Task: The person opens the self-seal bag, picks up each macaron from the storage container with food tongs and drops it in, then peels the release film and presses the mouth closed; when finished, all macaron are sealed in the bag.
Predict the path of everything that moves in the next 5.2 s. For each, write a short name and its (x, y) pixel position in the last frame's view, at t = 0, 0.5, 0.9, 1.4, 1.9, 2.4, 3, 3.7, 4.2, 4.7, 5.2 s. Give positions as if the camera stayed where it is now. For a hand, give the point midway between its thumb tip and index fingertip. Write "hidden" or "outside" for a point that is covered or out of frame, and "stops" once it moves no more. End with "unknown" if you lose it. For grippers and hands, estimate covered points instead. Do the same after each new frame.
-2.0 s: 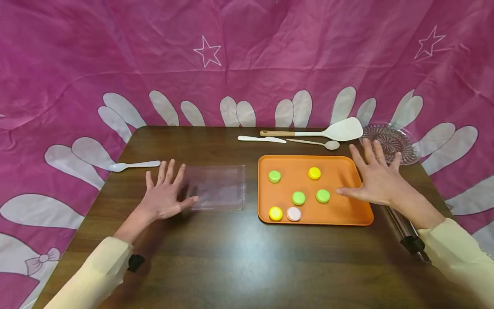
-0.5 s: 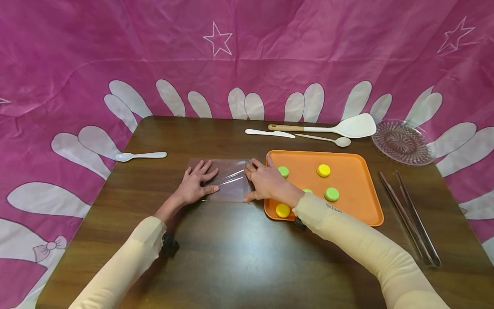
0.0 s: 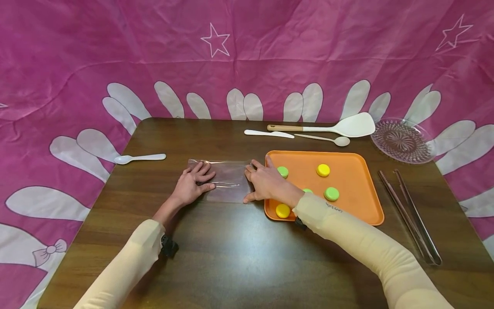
metal food tongs: (410, 216) (410, 216) (410, 216) (410, 216) (410, 216) (410, 216) (410, 216) (415, 218) (415, 206) (405, 200) (391, 194)

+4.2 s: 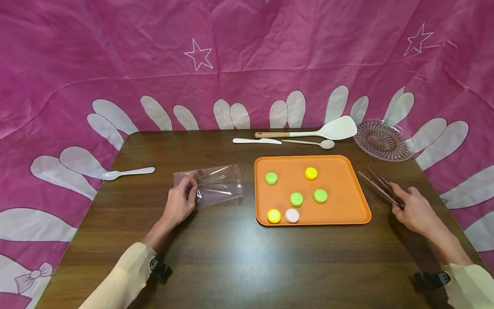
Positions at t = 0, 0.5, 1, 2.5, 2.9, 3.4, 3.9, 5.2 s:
metal food tongs: (394, 199) (383, 194) (370, 189) (359, 182) (359, 181) (346, 178) (318, 177) (246, 181)
yellow macaron: (310, 173) (310, 173) (310, 173) (311, 173) (310, 172) (298, 172) (272, 175) (207, 184)
right hand: (392, 195) (378, 191) (361, 189) (349, 182) (350, 181) (339, 179) (310, 177) (244, 182)

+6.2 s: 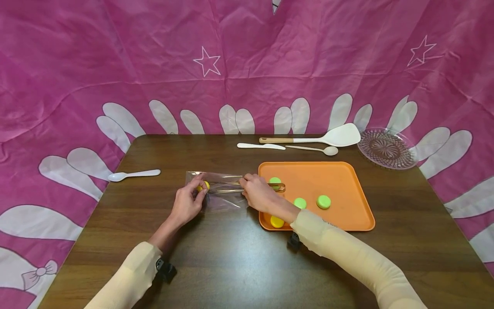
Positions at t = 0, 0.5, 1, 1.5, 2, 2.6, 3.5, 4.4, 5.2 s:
metal food tongs: (244, 187) (241, 188) (240, 187) (253, 188) (281, 185) (313, 185) (353, 193) (382, 206) (381, 209)
right hand: (239, 190) (237, 190) (237, 188) (246, 189) (271, 187) (302, 187) (342, 194) (367, 205) (366, 208)

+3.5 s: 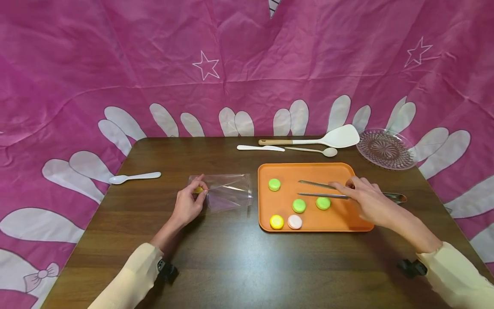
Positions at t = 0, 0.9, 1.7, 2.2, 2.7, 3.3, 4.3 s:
metal food tongs: (351, 193) (381, 206) (380, 209) (375, 209) (376, 209) (366, 206) (328, 191)
green macaron: (323, 203) (323, 203) (323, 203) (322, 203) (322, 203) (313, 199) (279, 191)
right hand: (341, 194) (366, 205) (365, 209) (362, 210) (363, 211) (353, 206) (317, 193)

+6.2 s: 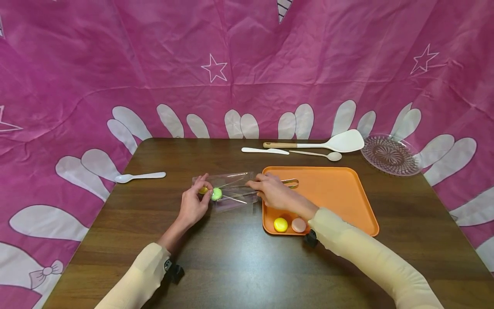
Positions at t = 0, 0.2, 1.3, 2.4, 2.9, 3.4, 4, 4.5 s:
metal food tongs: (257, 188) (253, 189) (241, 191) (270, 191) (300, 185) (319, 184) (331, 186) (332, 189)
right hand: (249, 190) (245, 191) (234, 194) (261, 192) (291, 187) (309, 186) (321, 187) (320, 189)

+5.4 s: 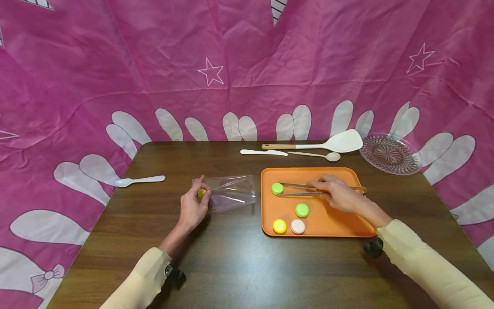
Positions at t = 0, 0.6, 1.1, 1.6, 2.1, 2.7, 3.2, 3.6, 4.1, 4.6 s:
metal food tongs: (322, 190) (322, 188) (320, 187) (309, 186) (291, 185) (270, 186) (257, 187) (253, 189) stops
green macaron: (277, 189) (277, 188) (274, 187) (264, 187) (248, 190) (228, 190) (217, 189) (214, 185) stops
right hand: (312, 190) (313, 189) (310, 187) (301, 186) (285, 186) (262, 187) (248, 188) (244, 190) stops

